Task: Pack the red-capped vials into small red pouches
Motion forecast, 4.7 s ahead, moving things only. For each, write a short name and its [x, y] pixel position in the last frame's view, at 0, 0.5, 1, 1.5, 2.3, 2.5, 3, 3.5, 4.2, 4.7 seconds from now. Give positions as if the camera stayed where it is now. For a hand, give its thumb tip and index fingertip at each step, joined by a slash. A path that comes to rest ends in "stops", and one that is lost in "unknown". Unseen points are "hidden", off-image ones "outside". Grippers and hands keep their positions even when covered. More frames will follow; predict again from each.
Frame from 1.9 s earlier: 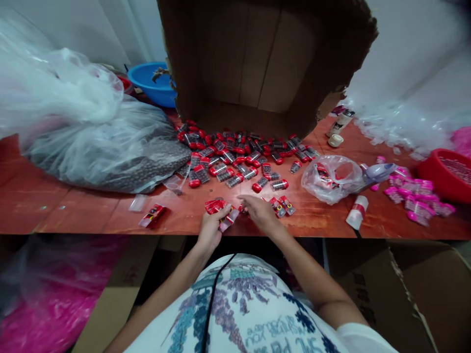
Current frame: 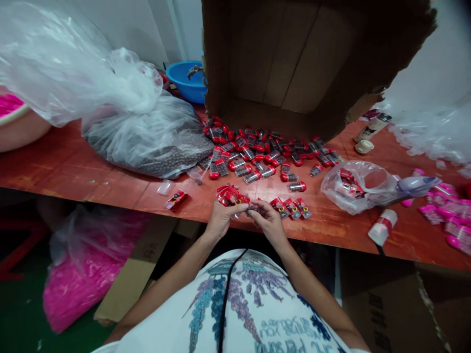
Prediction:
stack of red pouches: [227, 195] [232, 196] [236, 199] [236, 200] [220, 199] [216, 199] [212, 202] [216, 202] [218, 197] [218, 195]
red-capped vial: [247, 202] [247, 200] [250, 201] [255, 201] [268, 200] stops
red-capped vial: [252, 176] [252, 176] [252, 176] [252, 176] [252, 176] [249, 178] [245, 188] [243, 205] stops
left hand: [248, 205]/[241, 194] [251, 206]/[245, 202] [254, 208]/[248, 202] [250, 205]/[248, 199] [234, 199]/[230, 195] [229, 197]/[224, 195] [221, 194]/[219, 195] [226, 192]/[223, 194] [237, 201]/[232, 196] [238, 203]/[232, 198]
right hand: [251, 212]/[250, 203] [252, 212]/[252, 199] [250, 215]/[256, 196] [259, 208]/[258, 199] [244, 201]/[235, 190] [247, 183]/[246, 176] [247, 194]/[243, 187] [245, 216]/[241, 198] stops

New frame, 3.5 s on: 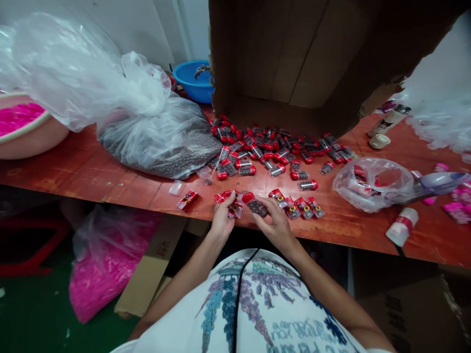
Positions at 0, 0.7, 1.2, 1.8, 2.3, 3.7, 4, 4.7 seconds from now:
stack of red pouches: [227, 201] [230, 196] [230, 195] [237, 194] [240, 197] [313, 217] [307, 214] [294, 205]
red-capped vial: [255, 204] [254, 203] [254, 204] [257, 204] [258, 201] [326, 226] hidden hidden
vial in red pouch: [291, 208] [291, 208] [291, 208] [291, 208] [291, 208] hidden [362, 259] hidden
vial in red pouch: [304, 208] [304, 208] [304, 208] [304, 208] [304, 208] hidden [363, 260] hidden
vial in red pouch: [315, 207] [315, 207] [315, 207] [315, 207] [315, 207] hidden [376, 265] hidden
left hand: [236, 192]/[233, 194] [249, 200]/[243, 195] [250, 202]/[244, 198] [259, 204]/[250, 197] [259, 206]/[254, 199] [320, 238]/[320, 218] unknown
right hand: [257, 215]/[253, 198] [257, 214]/[253, 199] [258, 215]/[254, 201] [259, 215]/[260, 200] [260, 212]/[260, 200] [320, 232]/[326, 219] [387, 275]/[383, 267] [310, 214]/[308, 206]

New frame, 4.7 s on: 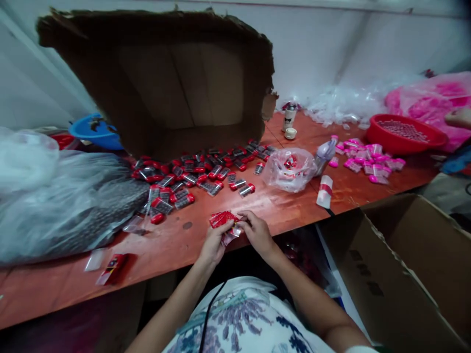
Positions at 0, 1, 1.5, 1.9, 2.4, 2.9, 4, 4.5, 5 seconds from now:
stack of red pouches: [223, 222] [182, 234] [178, 234] [174, 231] [174, 232] [176, 229] [179, 233] stops
red-capped vial: [247, 189] [214, 226] [214, 231] [214, 229] [213, 231] [210, 231] [210, 228] [210, 233] [207, 230]
left hand: [237, 220]/[233, 216] [189, 223]/[186, 224] [189, 224]/[186, 225] [190, 226]/[187, 222] [197, 232]/[187, 218] [197, 229]/[190, 218] [200, 233]/[196, 228] [200, 236]/[194, 230] [201, 238]/[197, 231]
right hand: [242, 223]/[238, 216] [210, 236]/[208, 220] [210, 239]/[205, 226] [211, 239]/[206, 226] [213, 240]/[206, 227] [213, 239]/[206, 226] [214, 236]/[210, 226] [211, 241]/[209, 230] [211, 239]/[211, 229]

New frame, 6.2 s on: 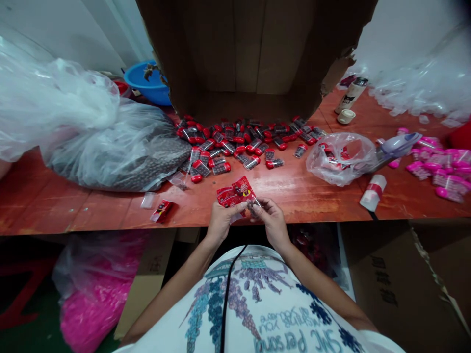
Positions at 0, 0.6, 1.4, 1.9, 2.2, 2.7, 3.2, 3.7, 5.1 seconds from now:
stack of red pouches: [227, 196] [226, 196] [228, 195] [220, 192] [216, 189] [218, 189] [221, 193] [219, 195] [223, 197]
left hand: [246, 203]/[242, 195] [246, 203]/[241, 199] [248, 203]/[242, 198] [240, 196]/[234, 194] [237, 194]/[232, 194] [238, 197]/[232, 193] [239, 197]/[237, 196] [236, 199]/[235, 199] [241, 203]/[239, 196]
right hand: [256, 207]/[256, 200] [252, 209]/[252, 202] [251, 208]/[252, 196] [244, 211]/[247, 199] [239, 205]/[240, 190] [238, 205]/[245, 195] [241, 204]/[243, 187] [238, 207]/[241, 190] [239, 213]/[241, 192]

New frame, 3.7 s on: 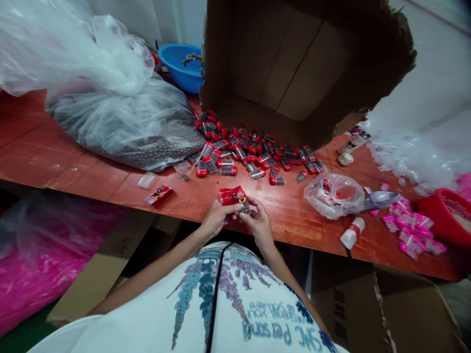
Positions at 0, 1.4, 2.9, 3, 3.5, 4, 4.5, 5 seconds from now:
stack of red pouches: [227, 197] [231, 200] [223, 192] [220, 190] [213, 181] [225, 179] [247, 191] [270, 208]
red-capped vial: [244, 201] [247, 206] [269, 201] stops
red-capped vial: [258, 174] [258, 174] [258, 174] [258, 174] [255, 176] [251, 189] [262, 207] [278, 217]
left hand: [243, 206]/[241, 205] [248, 212]/[245, 203] [236, 195]/[233, 189] [233, 194]/[230, 190] [223, 180]/[220, 180] [233, 176]/[232, 175] [261, 193]/[255, 191] [287, 218]/[278, 211]
right hand: [242, 214]/[247, 198] [242, 220]/[248, 200] [239, 200]/[235, 195] [238, 198]/[235, 192] [250, 174]/[257, 171] [249, 194]/[247, 189] [265, 217]/[268, 202] [285, 229]/[285, 215]

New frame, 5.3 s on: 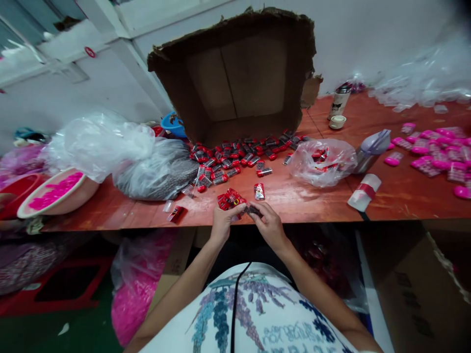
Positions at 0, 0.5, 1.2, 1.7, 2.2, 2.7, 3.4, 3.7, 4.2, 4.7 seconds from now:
stack of red pouches: [226, 200] [222, 209] [209, 209] [205, 203] [206, 196] [209, 198] [196, 196] stops
red-capped vial: [247, 206] [243, 216] [229, 207] [236, 195] stops
red-capped vial: [264, 172] [264, 172] [264, 172] [264, 172] [263, 164] [233, 191] [231, 196] [228, 198] [226, 201] [223, 199]
left hand: [245, 206]/[240, 203] [240, 217]/[235, 211] [221, 212]/[221, 206] [215, 202]/[214, 199] [213, 192]/[211, 192] [211, 191]/[208, 191] [206, 190]/[205, 192] [205, 190]/[203, 190] [210, 194]/[208, 190] [210, 196]/[208, 195]
right hand: [253, 214]/[249, 202] [248, 224]/[244, 213] [234, 213]/[235, 204] [220, 205]/[218, 201] [248, 168]/[253, 163] [225, 190]/[226, 183] [220, 198]/[224, 191] [219, 201]/[223, 195] [217, 204]/[220, 197] [216, 204]/[221, 198]

